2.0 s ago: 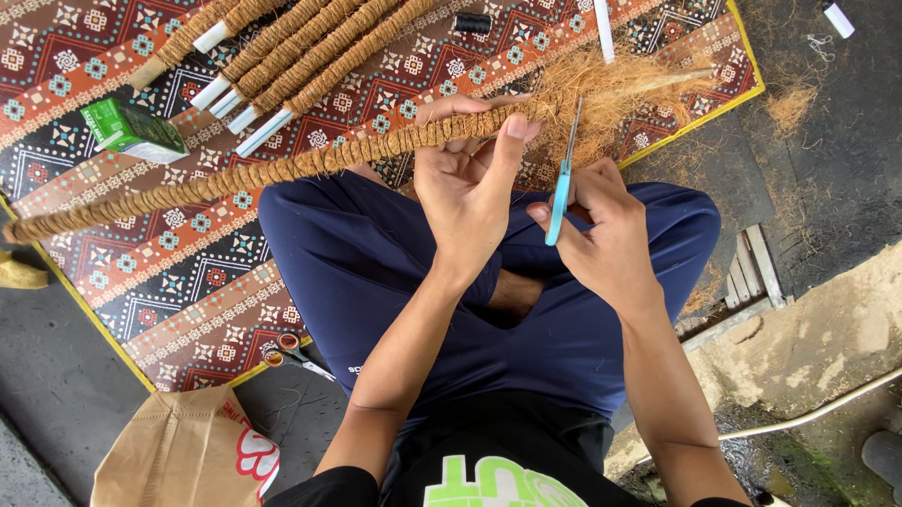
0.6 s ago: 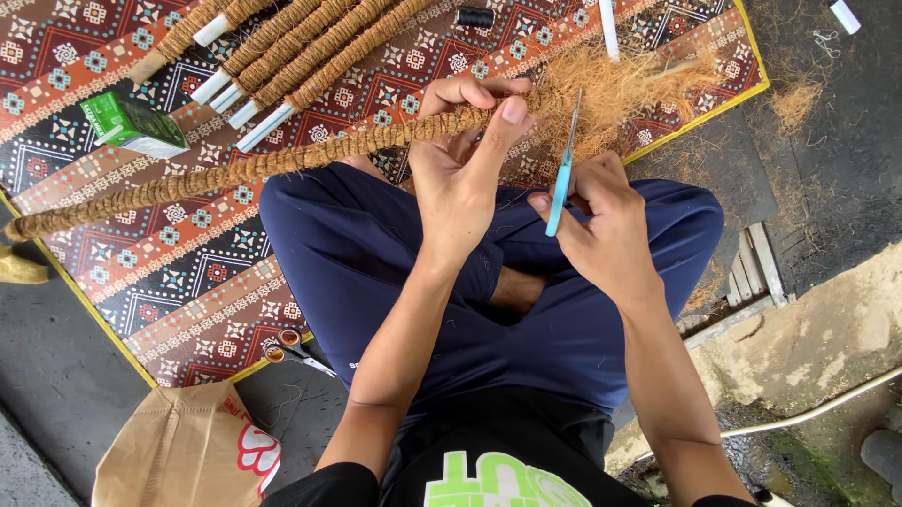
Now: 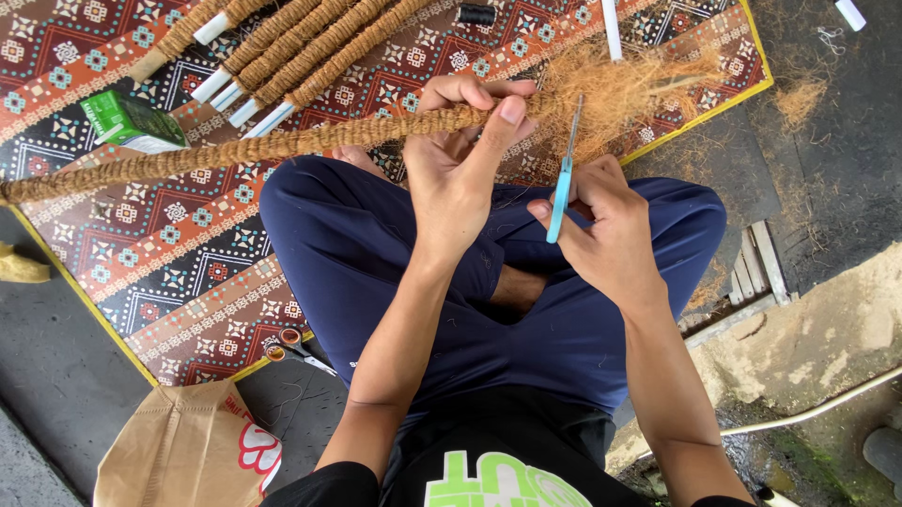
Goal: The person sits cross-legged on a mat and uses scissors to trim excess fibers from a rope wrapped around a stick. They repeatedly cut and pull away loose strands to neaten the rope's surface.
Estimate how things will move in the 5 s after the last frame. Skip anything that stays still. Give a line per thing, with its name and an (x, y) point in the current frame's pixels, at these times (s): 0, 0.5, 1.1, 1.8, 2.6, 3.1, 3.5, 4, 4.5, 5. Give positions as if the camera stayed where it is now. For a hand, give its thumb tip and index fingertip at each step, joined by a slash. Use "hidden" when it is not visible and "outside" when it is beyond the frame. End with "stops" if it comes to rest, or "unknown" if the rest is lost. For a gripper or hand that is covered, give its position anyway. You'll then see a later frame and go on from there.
long pointed stick wrapped in coir rope: (345, 137) (342, 135) (332, 135) (340, 158) (333, 152) (324, 148) (328, 143) (321, 134) (285, 86) (286, 86)
light blue scissors: (567, 169) (565, 173) (565, 176) (572, 179) (585, 187) (573, 181) (578, 183) (581, 177) (631, 149) (612, 129)
left hand: (510, 109)/(493, 100) (501, 111)/(481, 105) (502, 113)/(485, 107) (519, 122)/(493, 119) (523, 138)/(500, 138) (517, 139)/(493, 138) (520, 142)/(494, 143) (516, 143)/(489, 139) (422, 69)/(408, 70) (413, 59)/(415, 69)
right hand: (529, 210)/(564, 210) (535, 217)/(565, 217) (533, 214)/(562, 220) (538, 219)/(555, 214) (556, 225)/(569, 227) (543, 226)/(560, 221) (540, 226)/(560, 224) (551, 214)/(561, 216) (631, 149)/(588, 159) (581, 142)/(609, 131)

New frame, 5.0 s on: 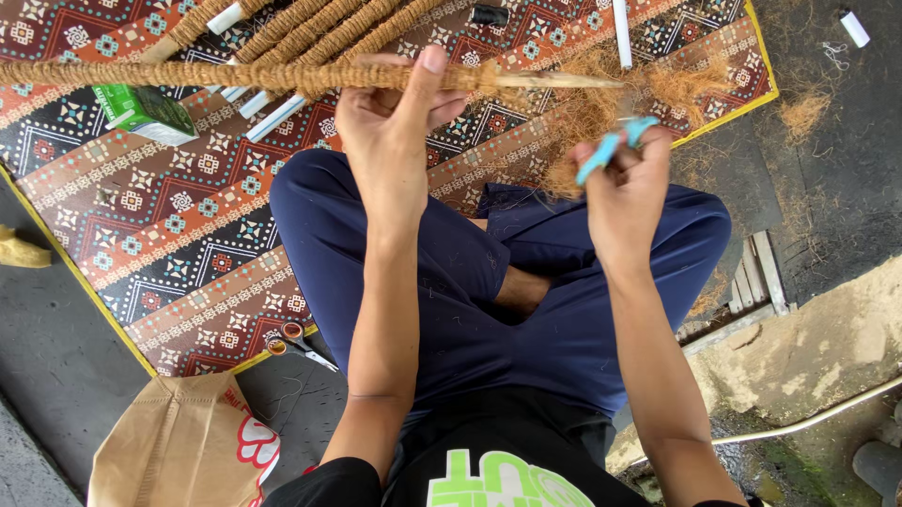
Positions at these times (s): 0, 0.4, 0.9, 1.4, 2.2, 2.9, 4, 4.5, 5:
long pointed stick wrapped in coir rope: (303, 76) (388, 104) (397, 117) (352, 130) (338, 124) (343, 145) (366, 187) (338, 127) (373, 92)
light blue scissors: (622, 134) (555, 158) (556, 138) (580, 130) (572, 140) (560, 150) (568, 147) (571, 158) (674, 226)
left hand: (431, 55)/(431, 65) (454, 62)/(460, 91) (467, 74)/(478, 92) (480, 77)/(482, 91) (489, 79)/(484, 83) (518, 95)/(479, 106) (527, 122)/(490, 112) (487, 85)/(456, 109) (481, 82)/(477, 128)
right hand: (590, 145)/(618, 135) (531, 171)/(578, 168) (547, 154)/(580, 161) (554, 151)/(582, 172) (532, 169)/(571, 183) (525, 183)/(560, 194) (537, 179)/(560, 188) (534, 190)/(553, 167) (600, 191)/(631, 185)

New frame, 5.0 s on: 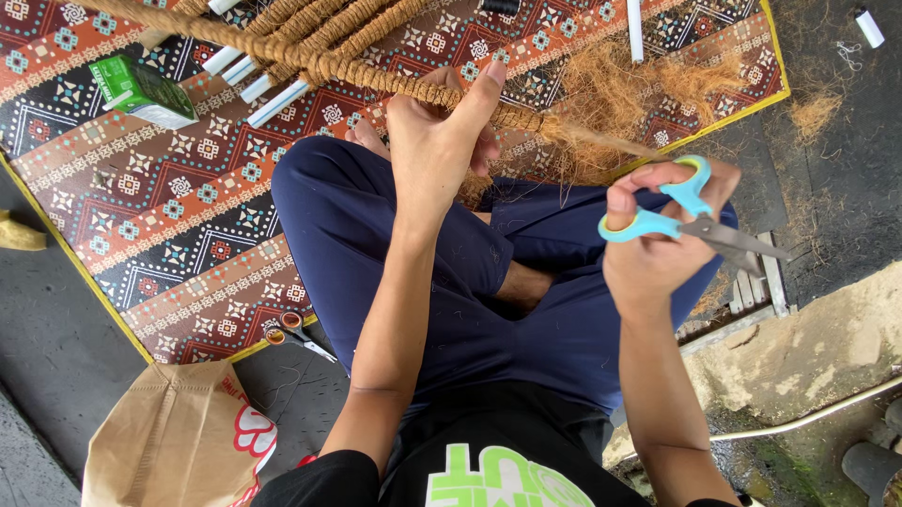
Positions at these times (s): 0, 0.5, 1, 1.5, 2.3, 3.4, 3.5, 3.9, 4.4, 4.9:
long pointed stick wrapped in coir rope: (381, 79) (444, 94) (490, 117) (493, 118) (512, 102) (376, 77) (363, 78) (371, 92) (377, 99) (372, 121)
light blue scissors: (684, 225) (667, 157) (668, 205) (657, 211) (654, 231) (616, 201) (620, 204) (601, 230) (609, 228) (640, 199)
left hand: (491, 72)/(485, 119) (535, 126)/(523, 167) (552, 157)/(547, 163) (553, 164)/(550, 165) (563, 104)/(558, 123) (533, 107)/(536, 130) (539, 109)/(549, 116) (523, 112)/(527, 99) (531, 120)/(538, 107) (549, 135)/(546, 126)
right hand: (609, 187)/(640, 182) (589, 200)/(600, 180) (577, 240)/(588, 221) (572, 245)/(585, 226) (600, 274)/(604, 266) (567, 235)/(586, 233) (575, 239)/(589, 236) (561, 273)/(574, 267) (569, 268)/(577, 269) (588, 218)/(607, 225)

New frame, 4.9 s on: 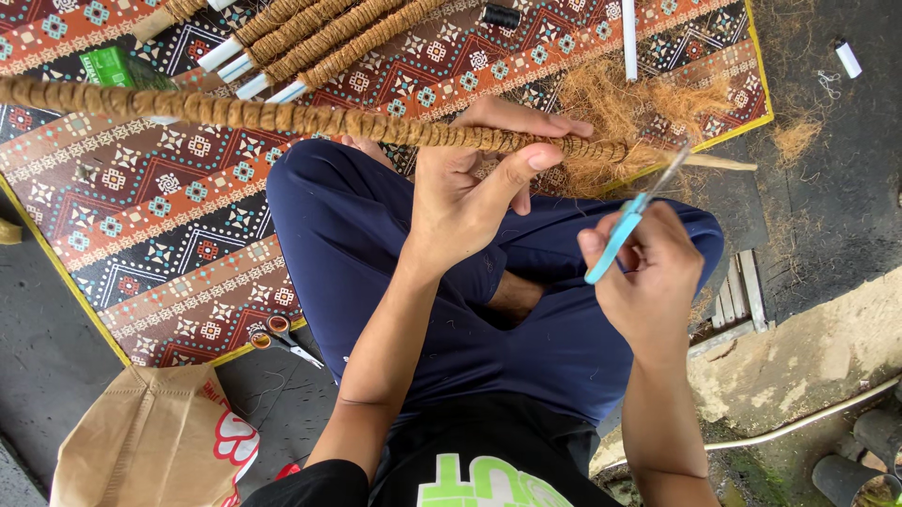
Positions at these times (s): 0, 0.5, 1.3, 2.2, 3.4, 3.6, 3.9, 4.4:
long pointed stick wrapped in coir rope: (374, 127) (369, 168) (368, 168) (383, 134) (394, 154) (411, 183) (417, 201) (421, 201)
light blue scissors: (633, 214) (619, 214) (620, 206) (600, 183) (605, 218) (614, 226) (617, 232) (671, 251)
left hand: (550, 149)/(547, 140) (527, 172)/(533, 151) (527, 171)/(532, 153) (533, 118)/(524, 120) (544, 152)/(533, 142) (552, 190)/(541, 158) (556, 209)/(547, 174) (545, 210)/(538, 169)
right hand: (582, 231)/(600, 238) (571, 224)/(631, 230) (567, 229)/(584, 229) (550, 206)/(587, 219) (546, 251)/(573, 246) (548, 257)/(580, 245) (549, 252)/(585, 245) (593, 279)/(611, 220)

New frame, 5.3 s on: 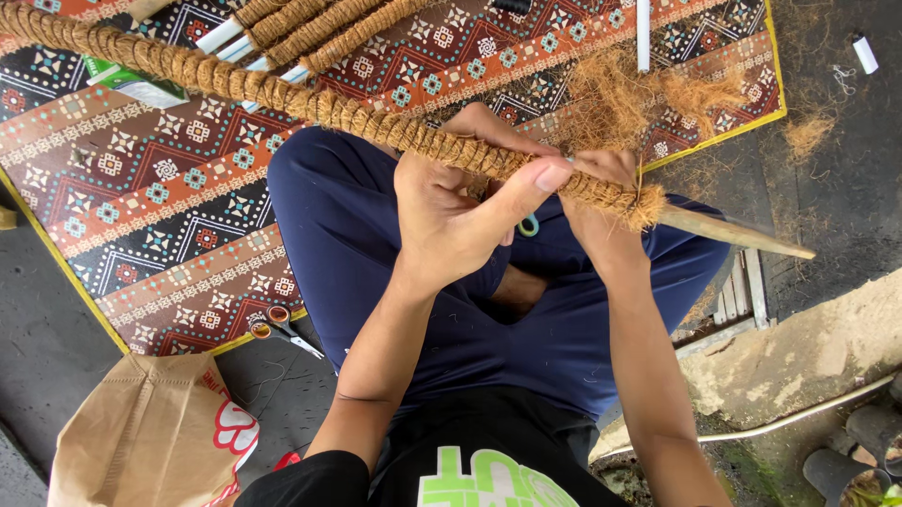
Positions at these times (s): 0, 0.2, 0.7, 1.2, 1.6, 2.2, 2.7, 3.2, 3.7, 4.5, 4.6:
long pointed stick wrapped in coir rope: (395, 131) (406, 118) (458, 125) (432, 145) (394, 162) (448, 131) (536, 130) (549, 137) (491, 142) (414, 165) (418, 166)
light blue scissors: (530, 221) (499, 168) stops
left hand: (556, 171)/(545, 162) (565, 166)/(547, 173) (567, 165)/(529, 210) (570, 230)/(514, 247) (564, 270)/(535, 270) (555, 256)/(555, 219) (594, 271)/(575, 243) (595, 263)/(579, 254) (617, 313)/(617, 259) (621, 338)/(635, 282) (619, 336)/(635, 282)
right hand: (558, 179)/(564, 168) (607, 143)/(612, 136) (647, 227)/(622, 212) (622, 308)/(622, 288) (645, 321)/(635, 298) (642, 332)/(667, 296) (649, 332)/(677, 308) (644, 338)/(667, 311) (709, 328)/(714, 305) (683, 326)/(691, 303) (681, 322)/(693, 304)

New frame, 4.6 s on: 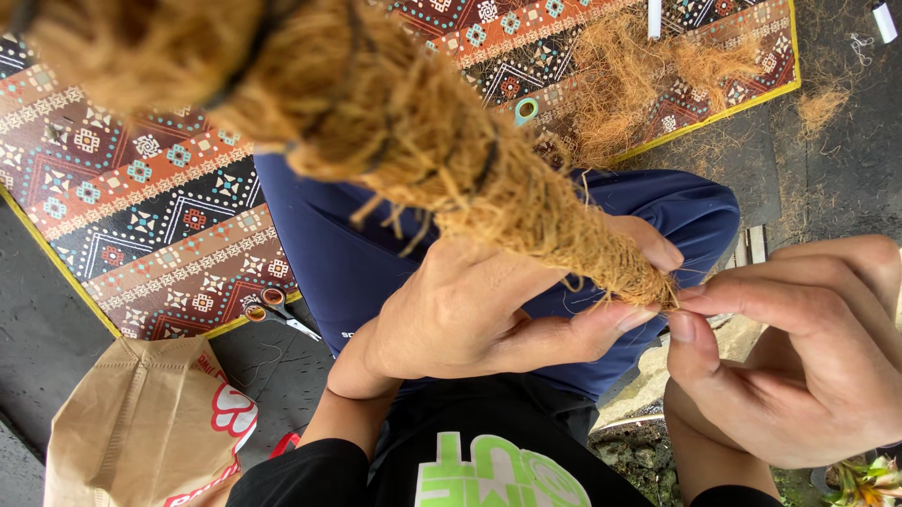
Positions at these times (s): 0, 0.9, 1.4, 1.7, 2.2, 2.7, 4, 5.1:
long pointed stick wrapped in coir rope: (416, 141) (557, 111) (580, 112) (576, 106) (621, 93) (639, 79) (533, 73) (424, 104)
left hand: (629, 322)/(649, 265) (637, 306)/(634, 234) (638, 272)/(624, 204) (628, 255)/(585, 215) (636, 254)/(596, 186) (621, 219)/(582, 174) (652, 150)/(593, 115) (634, 218)/(595, 154)
right hand: (689, 304)/(705, 286) (678, 291)/(698, 272) (673, 285)/(694, 286) (663, 289)/(682, 286) (647, 258)/(666, 273) (653, 243)/(642, 253) (708, 237)/(707, 229) (655, 210)/(654, 220)

